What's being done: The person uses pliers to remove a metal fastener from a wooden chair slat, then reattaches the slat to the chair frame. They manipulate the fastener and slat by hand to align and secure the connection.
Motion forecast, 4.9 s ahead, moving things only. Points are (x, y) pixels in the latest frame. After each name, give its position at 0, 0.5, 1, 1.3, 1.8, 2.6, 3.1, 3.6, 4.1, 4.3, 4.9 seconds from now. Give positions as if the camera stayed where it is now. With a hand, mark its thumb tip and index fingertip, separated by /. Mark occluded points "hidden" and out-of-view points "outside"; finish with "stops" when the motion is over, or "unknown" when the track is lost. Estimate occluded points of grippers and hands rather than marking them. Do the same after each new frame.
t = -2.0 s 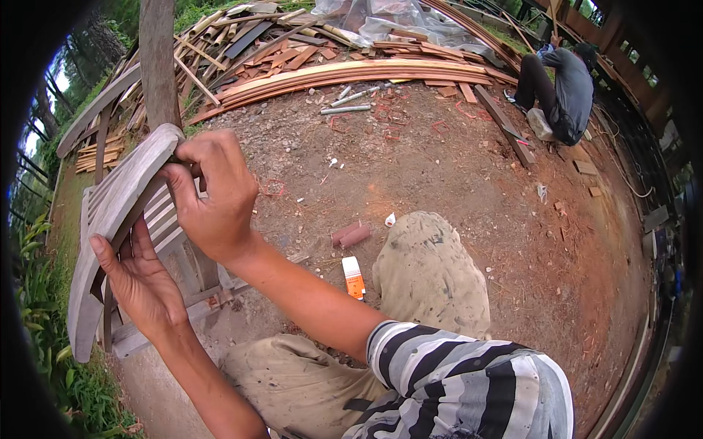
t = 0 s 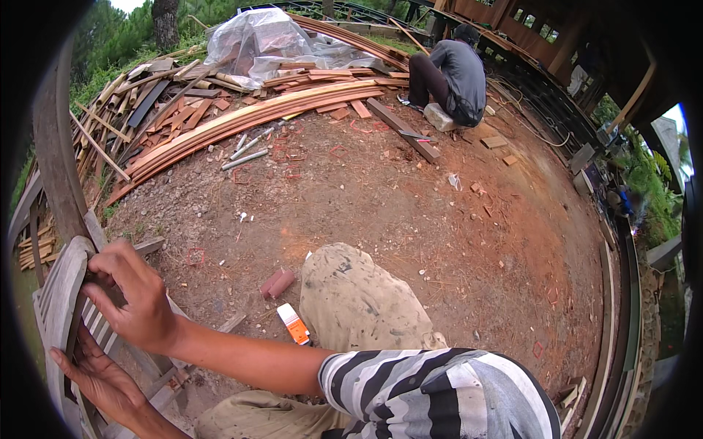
curved wooden armrest: (60, 318) (58, 359) hidden hidden (137, 405) (117, 317) (278, 325) (278, 304) (267, 316) stops
wooden chair slat with cracked, bolted end: (148, 395) (148, 395) (148, 395) (148, 395) outside (120, 401) (144, 400) (142, 407) stops
left hand: (50, 349)/(59, 319) (65, 362)/(55, 329) outside/(113, 436) outside/(135, 434) (212, 408)/(214, 397) (140, 367)/(160, 351) (171, 382)/(181, 370) (235, 392)/(227, 387) (226, 401)/(223, 396) (217, 402)/(212, 399) (235, 405)/(229, 399)
right hand: (95, 285)/(96, 263) (113, 282)/(113, 265) (137, 355)/(127, 361) (123, 402)/(90, 374) (233, 379)/(195, 346) (191, 303)/(210, 305) (324, 293)/(314, 285) (301, 274)/(291, 271) (272, 357)/(269, 359) (277, 357)/(275, 358) (279, 357)/(273, 359)

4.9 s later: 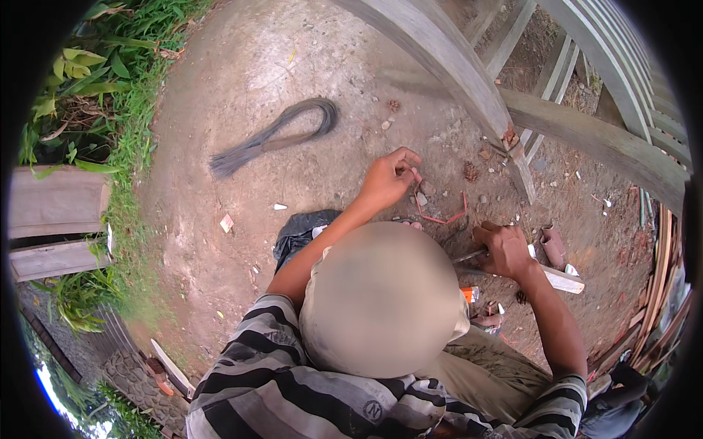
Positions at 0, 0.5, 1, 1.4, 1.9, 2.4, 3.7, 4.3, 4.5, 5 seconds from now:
rusty pincer pliers: (470, 257) (448, 233) (453, 219) (438, 211) (497, 197) stops
looped bundle of grey wire: (277, 134) (277, 134) (271, 135) (273, 132) (307, 128) (312, 127) (310, 182) stops
thin strand of wire: hidden hidden hidden (351, 131) (434, 157) (424, 144) (265, 186) (557, 295) (651, 275) (653, 244)
left hand: (412, 172)/(419, 162) (327, 120)/(316, 117) (315, 118)/(311, 120) (349, 128)/(351, 126) (425, 169)/(430, 163) (277, 131)/(279, 141) (97, 110)/(113, 73) unknown
right hand: (484, 254)/(480, 242) (453, 249)/(440, 232) (452, 237)/(441, 222) (446, 231)/(444, 215) (434, 159)/(429, 165) (430, 136)/(416, 163) (438, 253)/(443, 240) (673, 300)/(668, 309) (647, 317)/(651, 319) (683, 247)/(682, 237)

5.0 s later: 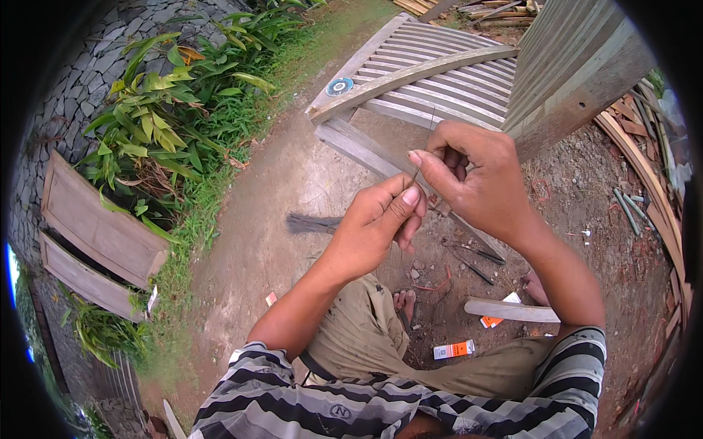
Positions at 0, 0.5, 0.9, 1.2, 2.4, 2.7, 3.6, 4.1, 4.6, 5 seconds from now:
thin strand of wire: (417, 172) (392, 201) (371, 218) (370, 220) (381, 204) (363, 211) (398, 196) (399, 216) (396, 196) (400, 199)
left hand: (416, 186)/(423, 209) (375, 212)/(370, 228) (336, 228)/(334, 236) (332, 228)/(332, 233) (346, 218)/(345, 225) (346, 199)/(337, 213) (384, 220)/(389, 227) (352, 219)/(364, 214) (365, 205)/(370, 203) (387, 200)/(387, 210)
right hand: (424, 157)/(436, 156) (424, 181)/(428, 184) (410, 223)/(407, 218) (390, 238)/(396, 235) (416, 209)/(421, 207) (401, 216)/(411, 218) (427, 188)/(416, 177) (427, 217)/(424, 207) (440, 210)/(436, 200) (426, 210)/(426, 202)

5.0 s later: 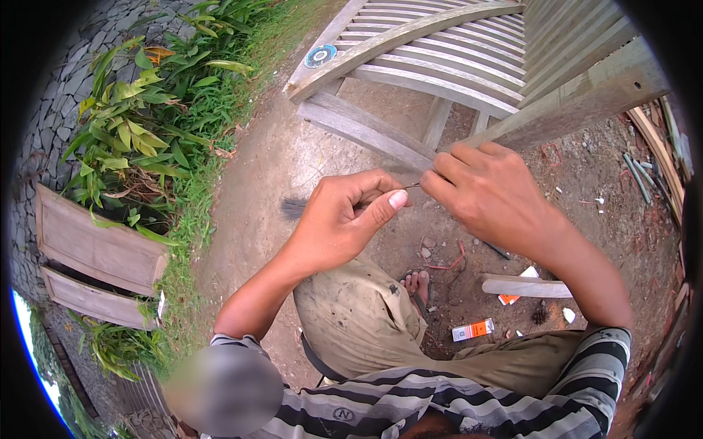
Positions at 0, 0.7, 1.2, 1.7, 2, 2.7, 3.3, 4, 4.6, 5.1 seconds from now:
thin strand of wire: (413, 185) (452, 231) (486, 226) (526, 191) (538, 140) (504, 166) (484, 191) (472, 202) (473, 207) (464, 182)
wooden chair slat with cracked, bolted end: (371, 134) (371, 134) (391, 139) (433, 133) (440, 57) (473, 25) (482, 0) (494, 30) (488, 56) (481, 155)
left hand: (399, 189)/(397, 199) (418, 235)/(415, 240) (430, 165)/(425, 176) (439, 149)/(451, 160) (425, 150)/(442, 176) (455, 143)/(453, 130) (460, 185)/(496, 155) (469, 198)/(487, 158) (466, 196)/(483, 160) (453, 178)/(472, 149)
right hand: (446, 197)/(445, 189) (487, 248)/(491, 250) (528, 264)/(533, 267) (570, 244)/(577, 247) (573, 221)/(585, 225) (528, 239)/(541, 224) (474, 223)/(486, 235) (454, 216)/(460, 217) (462, 214)/(465, 210) (461, 197)/(468, 197)

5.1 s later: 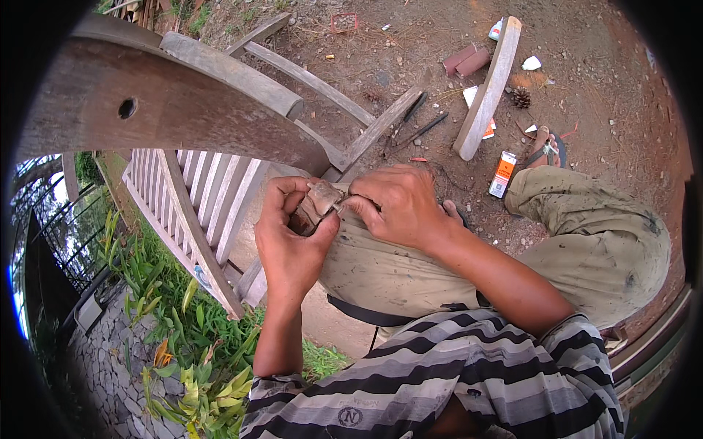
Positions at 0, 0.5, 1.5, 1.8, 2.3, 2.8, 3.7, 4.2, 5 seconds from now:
rusty pincer pliers: (411, 125) (411, 125) (411, 125) (426, 117) (405, 161) (250, 306) (283, 289) (302, 280) (300, 304)
thin strand of wire: (338, 201) (334, 201) (331, 201) (320, 208) (294, 253) (249, 299) (274, 269) (280, 259) (278, 278)
wooden chair slat with cracked, bolted end: (308, 214) (305, 217) (305, 221) (301, 223) (259, 264) (223, 322) (233, 304) (233, 303) (246, 287)
left hand: (332, 213)/(305, 187) (332, 209)/(301, 197) (331, 221)/(305, 191) (327, 221)/(295, 191) (302, 256)/(228, 235) (265, 309)/(198, 302) (279, 303)/(218, 270) (272, 314)/(216, 267) (203, 290)/(260, 260)
right hand: (354, 205)/(356, 196) (343, 199)/(338, 184) (417, 145)/(402, 137) (413, 141)/(414, 137) (428, 185)/(417, 177) (368, 235)/(276, 223) (368, 238)/(343, 228) (380, 271)/(364, 248) (368, 268)/(388, 309)

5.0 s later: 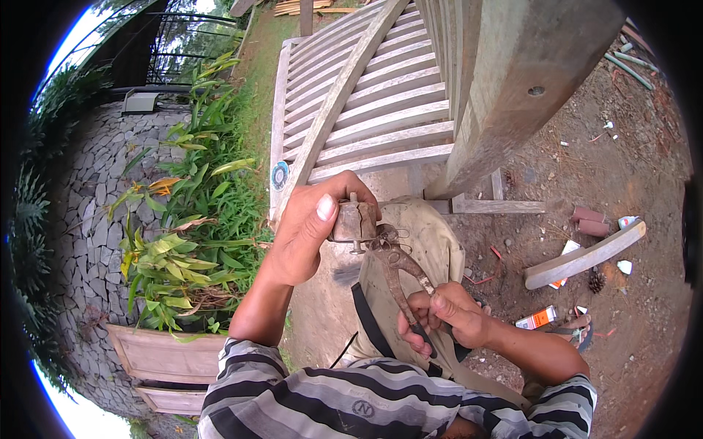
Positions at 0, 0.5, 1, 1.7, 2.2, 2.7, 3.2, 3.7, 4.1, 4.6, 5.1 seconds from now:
rusty pincer pliers: (404, 280) (380, 297) (431, 261) (432, 271) (436, 264) (447, 236) (401, 270) (372, 280) (371, 279) (399, 270) (417, 271)
thin strand of wire: (373, 239) (362, 246) (372, 240) (377, 237) (377, 234) (378, 236) (356, 245) (341, 248) (338, 247) (341, 245) (367, 243)
wooden chair slat with cracked, bolted end: (351, 222) (342, 227) (347, 229) (357, 226) (357, 225) (352, 229) (339, 232) (318, 235) (314, 234) (316, 234) (339, 231)
left hand: (332, 191)/(370, 213) (319, 203)/(363, 216) (324, 207)/(363, 216) (341, 205)/(374, 214) (342, 203)/(374, 214) (330, 205)/(365, 214) (314, 208)/(356, 222) (284, 209)/(338, 224) (280, 206)/(337, 221) (283, 206)/(338, 222) (317, 204)/(358, 219)
right hand: (437, 296)/(404, 333) (407, 320)/(358, 348) (458, 300)/(470, 276) (476, 302)/(448, 302) (475, 299)/(446, 262) (507, 242)/(522, 193) (424, 304)/(427, 301) (394, 312)/(379, 304) (393, 311)/(375, 312) (426, 322)/(432, 273) (466, 305)/(446, 309)

